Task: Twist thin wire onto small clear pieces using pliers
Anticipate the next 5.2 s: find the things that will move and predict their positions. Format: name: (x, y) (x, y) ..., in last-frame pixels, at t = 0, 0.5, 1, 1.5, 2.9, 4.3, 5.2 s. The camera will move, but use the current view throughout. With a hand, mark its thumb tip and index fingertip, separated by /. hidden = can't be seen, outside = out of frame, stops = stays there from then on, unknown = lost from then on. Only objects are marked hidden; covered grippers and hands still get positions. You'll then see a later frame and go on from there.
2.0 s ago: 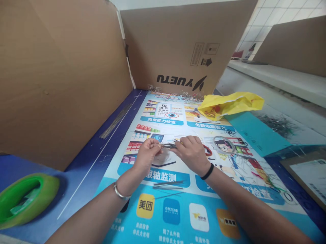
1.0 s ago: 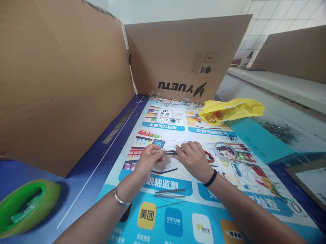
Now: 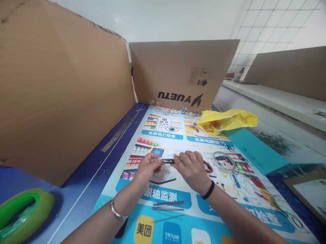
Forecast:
right hand: (175, 165)/(174, 158) (174, 166)/(175, 159) (173, 166)/(175, 160) (174, 167)/(175, 161) (173, 168)/(178, 167) stops

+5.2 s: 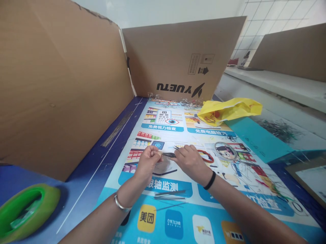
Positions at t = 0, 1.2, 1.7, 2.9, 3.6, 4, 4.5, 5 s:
small black pliers: (170, 155) (170, 154) (172, 155) (178, 151) (180, 150) (178, 150) (175, 153) (180, 146)
small clear piece with thin wire: (161, 161) (162, 159) (163, 160) (166, 161) (169, 165) (165, 160) stops
left hand: (163, 153)/(159, 151) (162, 150)/(156, 150) (162, 151)/(159, 151) (165, 153)/(161, 152) (171, 159)/(170, 160) (164, 152)/(164, 154) (160, 149)/(160, 150) (164, 151)/(162, 154)
right hand: (172, 159)/(178, 157) (171, 158)/(176, 157) (172, 157)/(178, 159) (174, 154)/(179, 160) (175, 155)/(176, 158) (174, 155)/(174, 156) (171, 158)/(172, 158) (177, 150)/(175, 151)

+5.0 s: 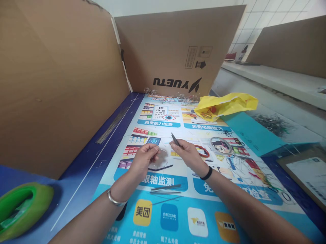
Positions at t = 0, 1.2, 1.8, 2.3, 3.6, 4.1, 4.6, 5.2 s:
small black pliers: (176, 142) (171, 152) (171, 152) (170, 155) (169, 156) (169, 155) (167, 151) (167, 152)
left hand: (159, 147)/(158, 150) (158, 147)/(156, 151) (162, 151)/(161, 151) (163, 153)/(160, 158) (161, 160)/(162, 160) (164, 157)/(161, 163) (161, 150)/(161, 153) (164, 153)/(162, 157)
right hand: (173, 145)/(171, 147) (170, 157)/(179, 162) (171, 157)/(182, 162) (170, 160)/(179, 165) (170, 161)/(178, 165) (169, 160)/(178, 165) (166, 157)/(172, 161) (168, 158)/(171, 162)

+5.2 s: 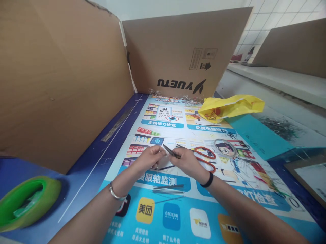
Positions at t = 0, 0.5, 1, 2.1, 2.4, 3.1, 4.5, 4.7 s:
left hand: (167, 152)/(165, 157) (167, 154)/(165, 157) (163, 151)/(164, 151) (161, 150)/(161, 152) (161, 150)/(161, 152) (160, 148)/(161, 148) stops

